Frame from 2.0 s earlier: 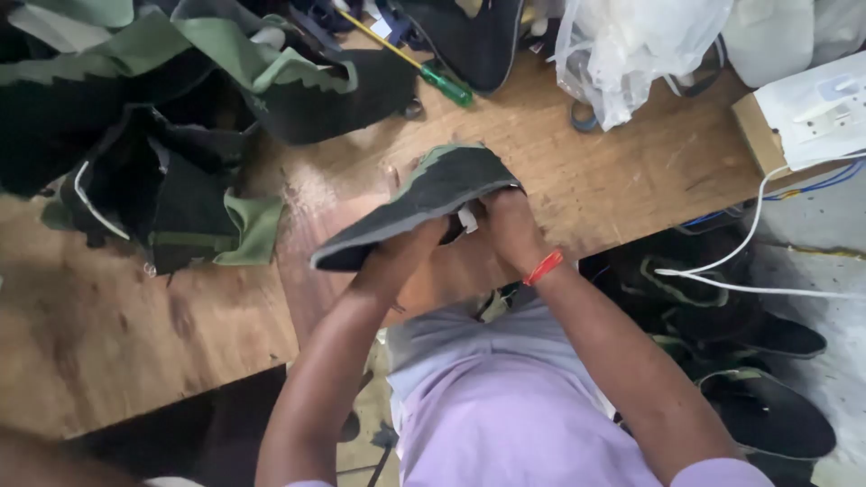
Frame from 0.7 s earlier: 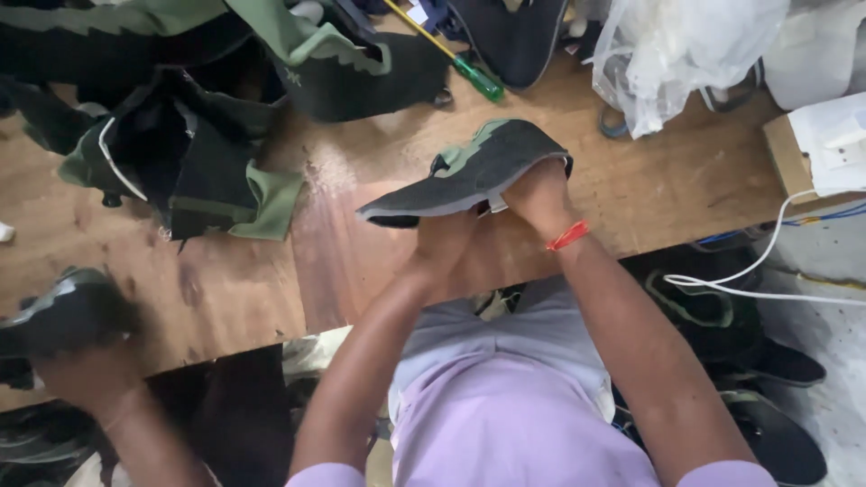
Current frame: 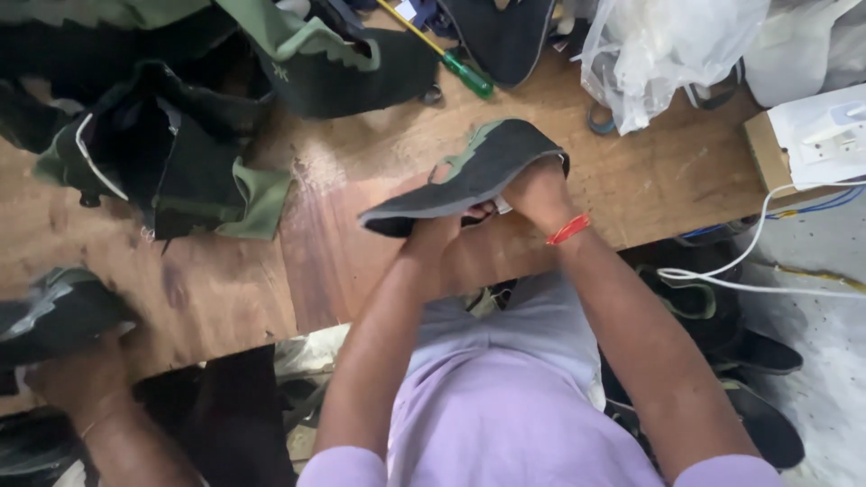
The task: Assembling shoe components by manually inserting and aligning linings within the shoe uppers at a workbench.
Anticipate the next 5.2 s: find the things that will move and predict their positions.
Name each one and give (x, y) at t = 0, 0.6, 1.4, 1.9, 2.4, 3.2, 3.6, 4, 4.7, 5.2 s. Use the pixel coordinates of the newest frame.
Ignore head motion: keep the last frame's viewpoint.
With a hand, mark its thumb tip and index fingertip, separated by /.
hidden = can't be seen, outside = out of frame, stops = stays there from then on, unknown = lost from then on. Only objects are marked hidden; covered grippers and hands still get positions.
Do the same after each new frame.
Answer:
black and green shoe upper: (474, 173) (489, 179) (480, 188) (472, 173) (490, 173) (480, 192) (464, 182) (466, 175) (493, 199) (480, 180)
left hand: (452, 199)/(456, 173) (487, 185)/(492, 152) (488, 173)/(483, 149) (490, 169)/(485, 150) (501, 170)/(497, 140) (477, 193)/(479, 157) (463, 198)/(470, 162) (472, 189)/(477, 159) (497, 254)/(498, 228) (510, 248)/(501, 213)
right hand: (490, 170)/(487, 154) (514, 186)/(508, 159) (515, 188)/(514, 169) (519, 183)/(514, 167) (525, 203)/(528, 192) (516, 230)/(516, 215) (477, 252)/(485, 203) (472, 248)/(478, 198) (496, 216)/(487, 190) (453, 198)/(452, 173)

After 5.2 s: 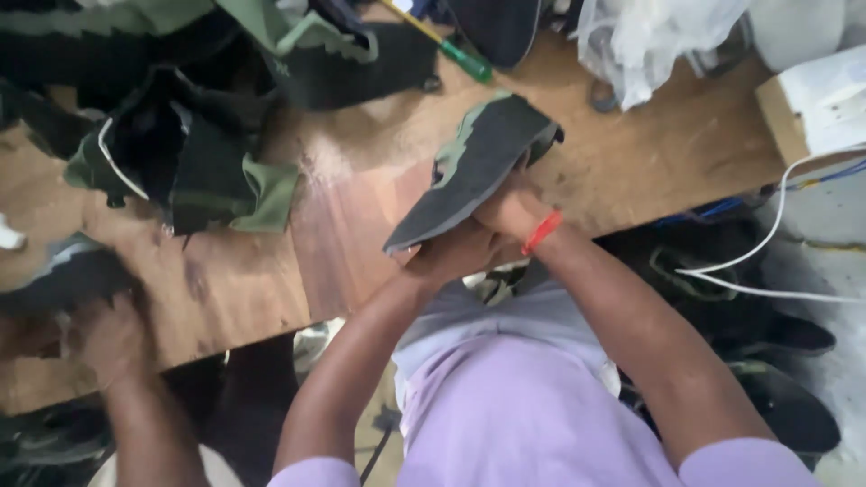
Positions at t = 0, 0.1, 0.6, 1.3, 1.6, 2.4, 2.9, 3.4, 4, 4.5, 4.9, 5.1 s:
black and green shoe upper: (476, 170) (479, 177) (452, 182) (517, 164) (516, 166) (526, 156) (532, 153) (531, 153) (532, 170) (529, 170) (538, 183) (541, 182)
left hand: (509, 238)/(499, 203) (507, 237)/(496, 199) (492, 232)/(501, 193) (488, 209)/(468, 161) (475, 186)/(465, 169) (457, 191)/(462, 190) (464, 191)/(471, 181) (468, 202)/(470, 201) (475, 231)/(485, 189) (513, 243)/(500, 182) (520, 280)/(502, 248) (520, 281)/(509, 246)
right hand: (449, 189)/(448, 165) (465, 200)/(458, 178) (498, 164)/(481, 134) (505, 180)/(494, 146) (500, 170)/(498, 159) (503, 149)/(501, 137) (518, 141)/(517, 131) (507, 156)/(508, 137) (527, 196)/(514, 176) (519, 220)/(501, 208) (490, 218)/(463, 198) (499, 218)/(467, 198)

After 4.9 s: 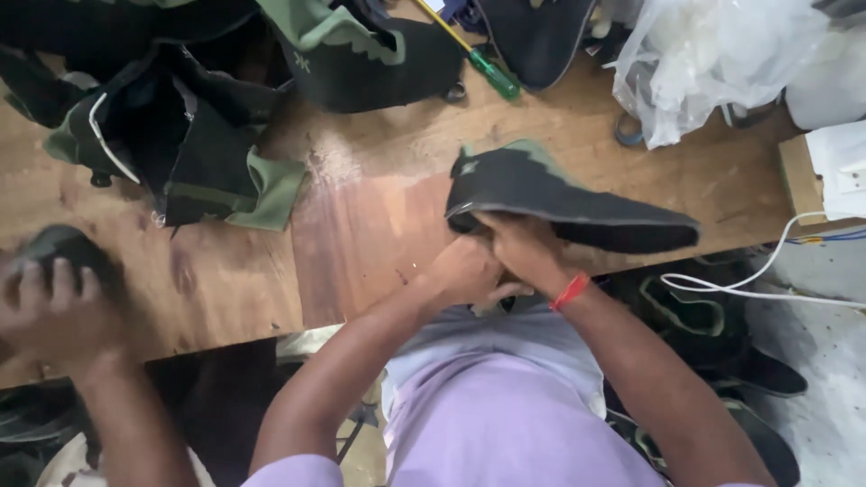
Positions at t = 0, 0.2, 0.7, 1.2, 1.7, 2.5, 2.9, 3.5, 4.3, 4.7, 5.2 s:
black and green shoe upper: (555, 198) (560, 197) (567, 192) (486, 165) (500, 180) (559, 186) (572, 176) (564, 179) (561, 185) (553, 231) (569, 303)
left hand: (528, 294)/(510, 259) (532, 296)/(521, 259) (496, 193)/(506, 127) (462, 206)/(460, 191) (464, 209)/(462, 197) (486, 216)/(480, 149) (479, 197)/(478, 171) (502, 215)/(484, 184) (565, 268)/(543, 247) (558, 346)/(541, 319) (588, 401)/(586, 395)
right hand: (502, 228)/(476, 205) (511, 228)/(480, 205) (483, 228)/(481, 194) (468, 249)/(471, 194) (501, 221)/(499, 202) (547, 222)/(539, 191) (547, 236)/(542, 219) (529, 225)/(532, 202) (606, 186)/(585, 192) (638, 174)/(593, 184) (560, 193)/(563, 186)

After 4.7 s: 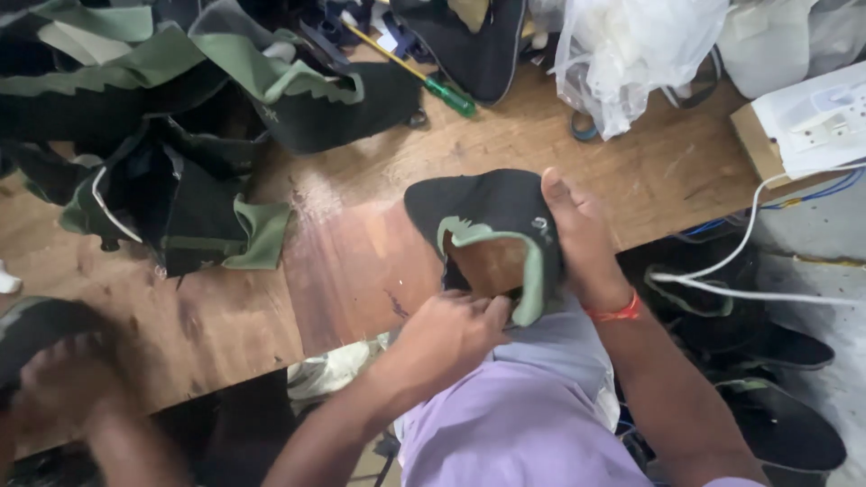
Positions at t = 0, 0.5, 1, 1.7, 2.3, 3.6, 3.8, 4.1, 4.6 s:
black and green shoe upper: (490, 233) (532, 301) hidden hidden hidden hidden hidden hidden hidden
black and green shoe upper: (311, 89) (311, 89) (311, 89) (400, 147) (478, 269) (471, 161) (474, 165) (485, 169) (473, 166)
left hand: (509, 342)/(490, 318) (560, 396)/(558, 390) (484, 238)/(489, 229) (398, 195)/(387, 189) (447, 201)/(425, 134) (458, 234)/(450, 196) (448, 234)/(448, 193) (454, 238)/(456, 206) (480, 239)/(476, 214)
right hand: (558, 169)/(525, 183) (509, 196)/(513, 190) (499, 210)/(502, 198) (495, 212)/(515, 166) (527, 239)/(497, 201) (499, 200)/(475, 173) (492, 200)/(475, 172) (488, 217)/(480, 185) (485, 215)/(484, 206)

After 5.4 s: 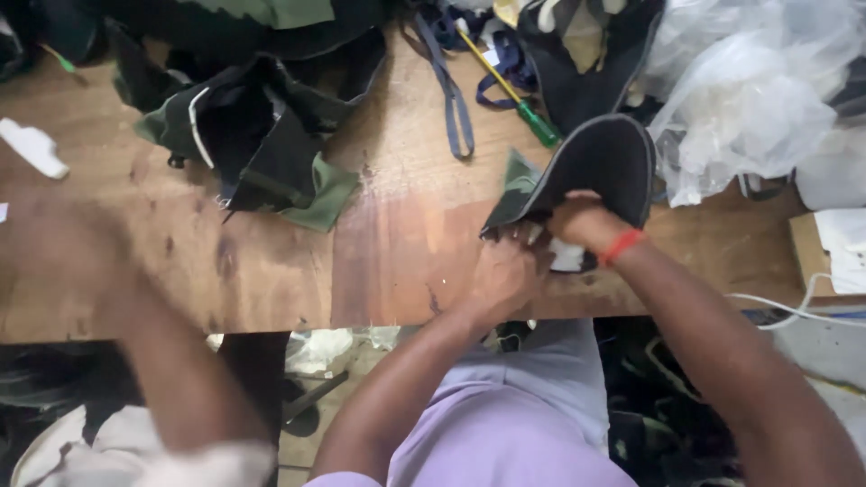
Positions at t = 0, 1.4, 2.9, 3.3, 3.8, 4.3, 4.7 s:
black and green shoe upper: (575, 183) (603, 232) (558, 187) (555, 216) (559, 202) (552, 225) (552, 222)
left hand: (549, 260)/(548, 242) (555, 246)/(559, 241) (543, 216)/(555, 196) (513, 262)/(539, 233) (536, 235)/(554, 210) (510, 300)/(522, 269) (519, 298)/(535, 273)
right hand: (553, 223)/(559, 221) (552, 268)/(554, 241) (572, 253)/(569, 235) (573, 265)/(559, 225) (567, 249)/(564, 224) (575, 281)/(558, 233) (558, 282)/(552, 245)

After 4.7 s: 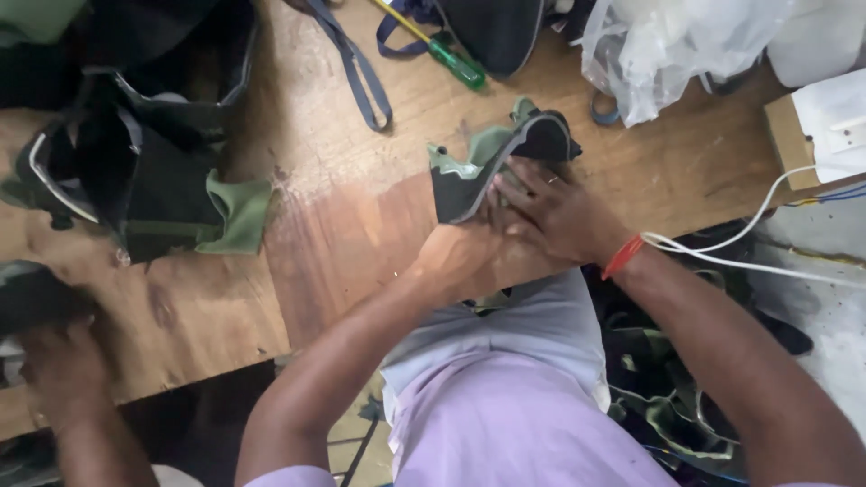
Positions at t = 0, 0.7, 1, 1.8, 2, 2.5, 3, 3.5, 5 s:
black and green shoe upper: (498, 160) (514, 138) (510, 148) (464, 159) (449, 162) (454, 145) (468, 147) (456, 157) (454, 131)
left hand: (480, 250)/(492, 220) (469, 235)/(463, 241) (547, 253)/(550, 253) (460, 170)/(463, 162) (455, 187)/(462, 157) (478, 163)/(478, 152) (472, 153)/(476, 134) (472, 174)/(475, 163) (479, 151)/(484, 144)
right hand: (516, 226)/(500, 187) (538, 173)/(539, 171) (464, 202)/(457, 157) (504, 171)/(495, 152) (500, 173)/(501, 167) (507, 166)/(507, 158) (515, 177)/(513, 157) (513, 174)/(518, 163) (517, 144)/(513, 144)

